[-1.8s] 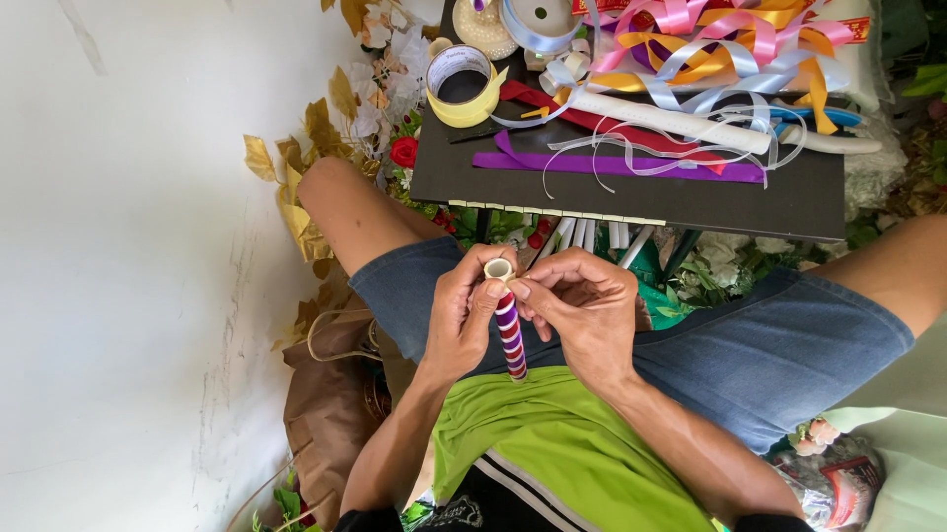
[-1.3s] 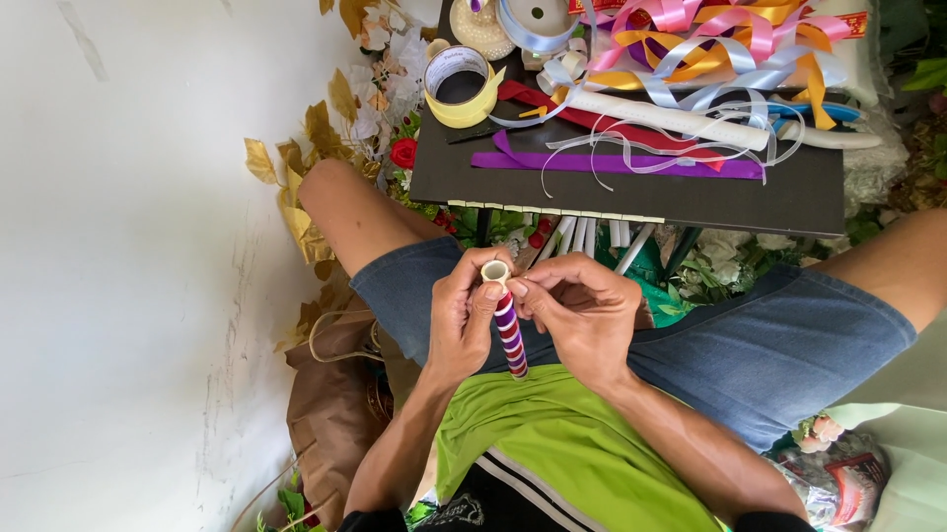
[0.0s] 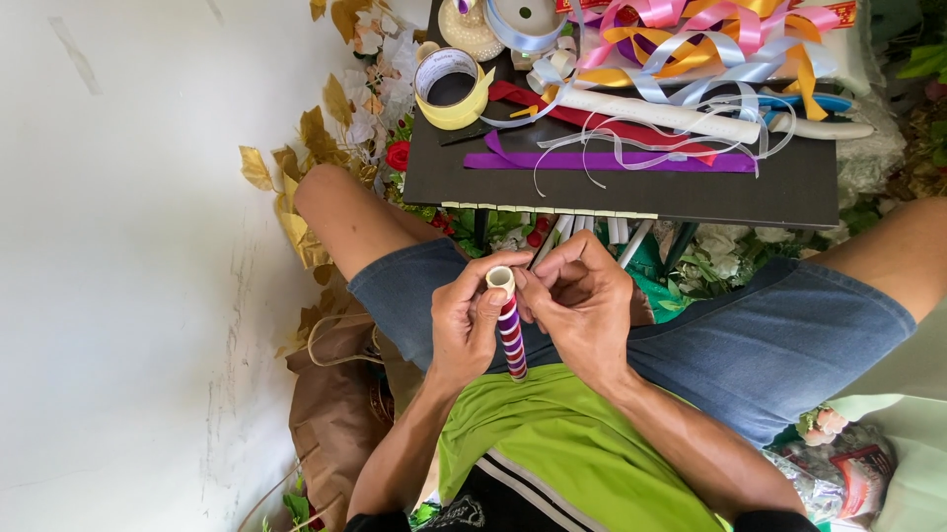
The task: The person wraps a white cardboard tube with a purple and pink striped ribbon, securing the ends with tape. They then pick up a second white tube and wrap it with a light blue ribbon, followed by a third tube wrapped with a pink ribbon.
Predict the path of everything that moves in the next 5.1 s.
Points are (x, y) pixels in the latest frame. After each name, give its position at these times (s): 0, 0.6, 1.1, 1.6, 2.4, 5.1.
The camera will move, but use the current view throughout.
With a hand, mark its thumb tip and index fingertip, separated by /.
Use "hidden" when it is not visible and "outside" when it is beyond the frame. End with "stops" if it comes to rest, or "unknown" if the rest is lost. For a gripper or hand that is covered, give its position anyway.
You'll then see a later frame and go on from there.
purple and red striped ribbon-wrapped tube: (509, 327) (513, 322) (457, 263) (420, 240) (420, 244) outside
left hand: (499, 287)/(523, 258) (508, 279)/(532, 249) (357, 198)/(385, 179) (301, 218)/(321, 199) (300, 227)/(323, 210) unknown
right hand: (520, 272)/(535, 272) (517, 282)/(516, 271) (539, 261)/(502, 262) (518, 278)/(505, 262) (525, 264)/(512, 267) (699, 80)/(669, 83)

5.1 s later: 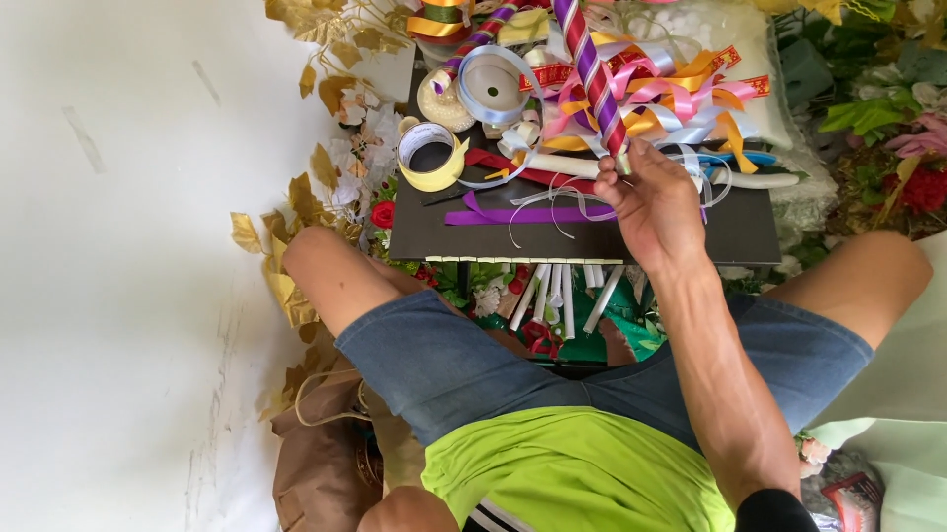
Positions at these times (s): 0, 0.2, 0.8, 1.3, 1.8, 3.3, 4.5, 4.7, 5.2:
purple and red striped ribbon-wrapped tube: (590, 71) (594, 47) (505, 29) (509, 55) stops
white cardboard tube: (580, 167) (580, 167) (580, 167) (580, 167) (615, 174) (601, 121) (491, 348) (496, 357) (511, 352)
light blue ribbon strip: hidden hidden hidden hidden hidden hidden (597, 170) (619, 144) (619, 350)
right hand: (638, 139)/(614, 141) (611, 117)/(594, 121) (488, 27)/(492, 44) (649, 146)/(643, 139) (665, 197)/(658, 170) (583, 95)/(589, 65) (633, 160)/(644, 136) (652, 119)/(653, 121) (629, 273)/(619, 268)

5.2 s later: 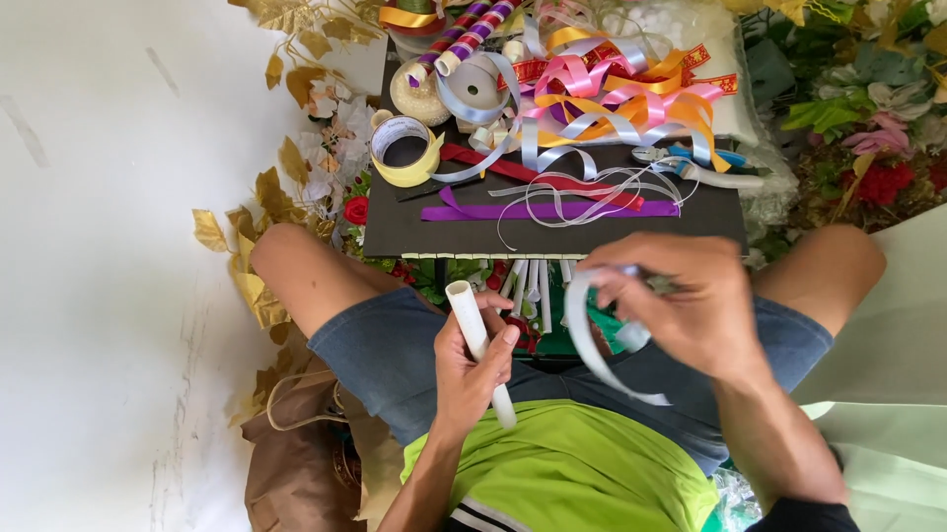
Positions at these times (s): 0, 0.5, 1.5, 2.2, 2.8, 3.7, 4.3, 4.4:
white cardboard tube: (481, 352) (463, 352) (394, 300) (501, 366) (502, 372) (489, 376) stops
light blue ribbon strip: (589, 346) (529, 387) (510, 343) (495, 341) (515, 356) (503, 357) stops
small piece of yellowish tape: (587, 260) (587, 260) (587, 260) (587, 260) (587, 260) (587, 260) (582, 253) (539, 279)
left hand: (512, 328)/(510, 308) (485, 317)/(492, 341) (363, 276)/(398, 256) (477, 310)/(490, 275) (494, 316)/(497, 287) (461, 324)/(461, 296) stops
right hand: (597, 269)/(587, 264) (506, 393)/(508, 412) (526, 352)/(510, 352) (517, 318)/(499, 314) (504, 302)/(501, 296) (600, 257)/(593, 266) (588, 257)/(586, 263) (555, 275)/(555, 280)

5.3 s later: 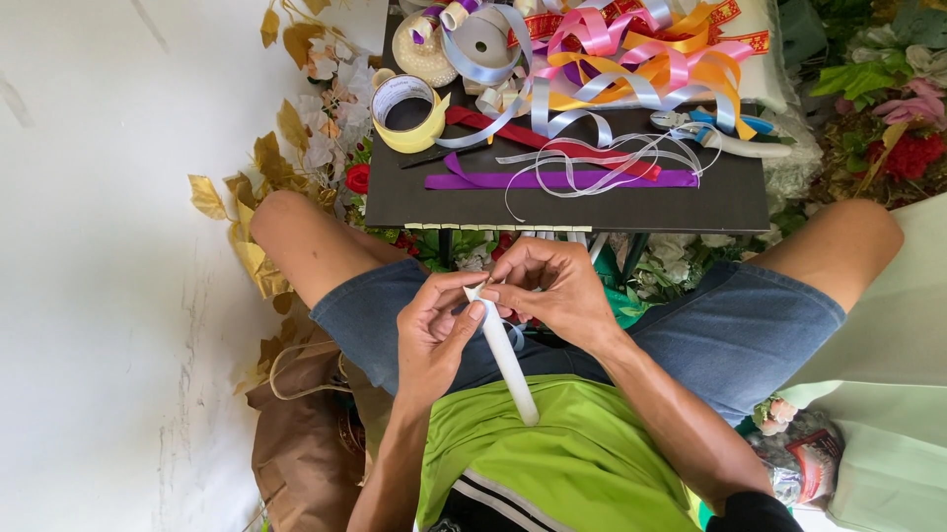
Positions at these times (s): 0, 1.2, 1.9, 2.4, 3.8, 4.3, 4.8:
white cardboard tube: (503, 353) (487, 325) (498, 308) (518, 305) (512, 266) (505, 268) (504, 262)
light blue ribbon strip: (515, 334) (460, 288) (460, 277) (477, 273) (477, 262) (479, 272) (494, 296)
small piece of yellowish tape: (479, 291) (442, 262) (448, 241) (468, 229) (451, 194) stops
left hand: (487, 304)/(485, 272) (449, 278)/(441, 243) (450, 268)/(453, 233) (478, 268)/(485, 282) (475, 237)/(487, 253) (480, 239)/(487, 261) (484, 244)/(492, 264)
right hand: (486, 293)/(490, 280) (482, 335)/(483, 314) (490, 318)/(486, 316) (505, 298)/(500, 312) (531, 287)/(518, 303) (518, 286)/(512, 305) (521, 286)/(511, 303)

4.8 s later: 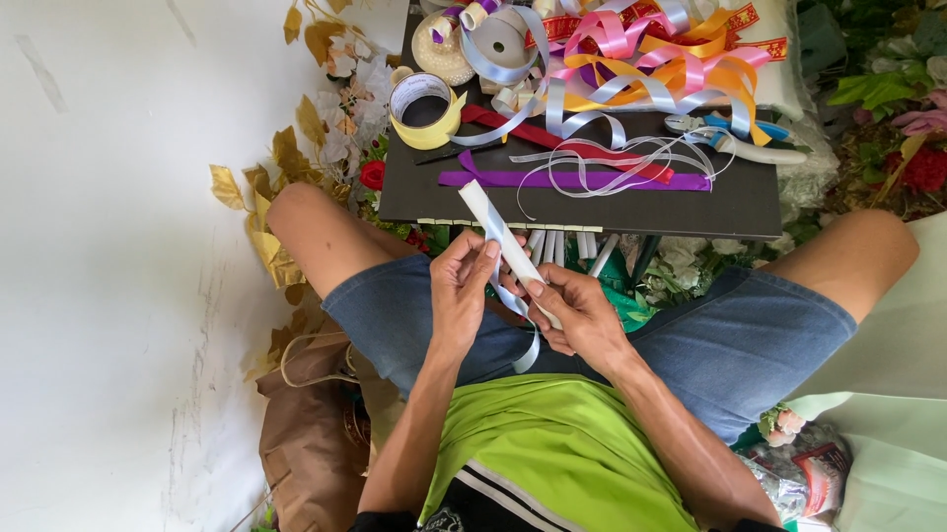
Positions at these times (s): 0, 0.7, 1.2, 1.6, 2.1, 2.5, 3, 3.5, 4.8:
white cardboard tube: (516, 260) (538, 269) (533, 276) (522, 285) (527, 231) (539, 236) (564, 232) (575, 226) (554, 250)
light blue ribbon strip: (506, 293) (517, 256) (516, 277) (505, 285) (481, 243) (493, 251) (516, 257) (542, 255) (561, 269)
small piece of yellowish tape: (471, 189) (494, 207) hidden hidden hidden hidden hidden hidden hidden
left hand: (497, 241)/(505, 261) (526, 254)/(524, 268) (512, 247)/(511, 232) (499, 256)/(497, 250) (450, 221)/(456, 222) (463, 234)/(467, 232) (486, 246)/(492, 251) (450, 264)/(499, 245) (531, 286)/(548, 285)
right hand: (532, 284)/(522, 301) (546, 290)/(525, 248) (548, 298)/(520, 264) (538, 305)/(509, 268) (517, 276)/(525, 230) (498, 266)/(515, 267) (528, 256)/(542, 265) (536, 258)/(552, 260) (542, 267)/(552, 282)

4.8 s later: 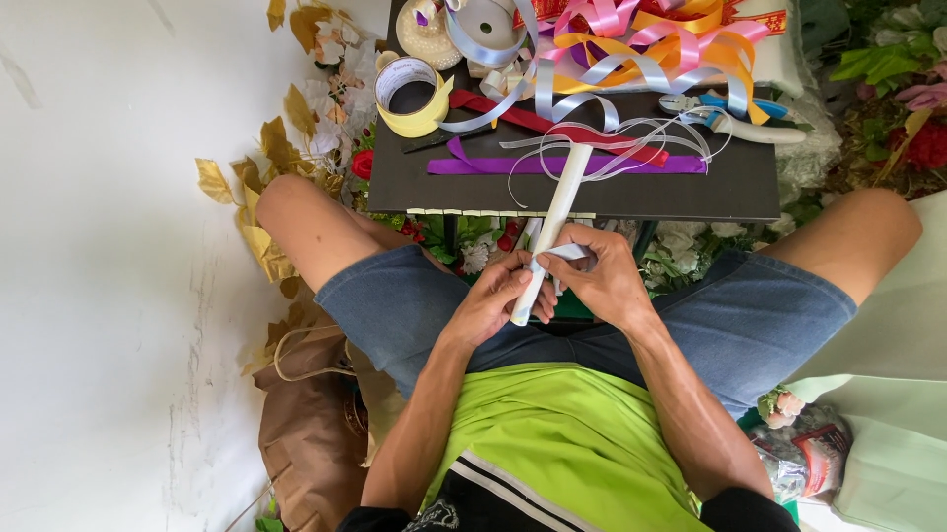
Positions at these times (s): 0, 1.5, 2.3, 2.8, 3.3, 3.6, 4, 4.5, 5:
white cardboard tube: (552, 233) (541, 243) (540, 247) (534, 249) (537, 254) (527, 255) (526, 256) stops
left hand: (529, 271)/(547, 269) (533, 262)/(544, 276) (535, 262)/(549, 279) (532, 259)/(544, 275) (530, 260)/(546, 279) (523, 253)/(538, 273) stops

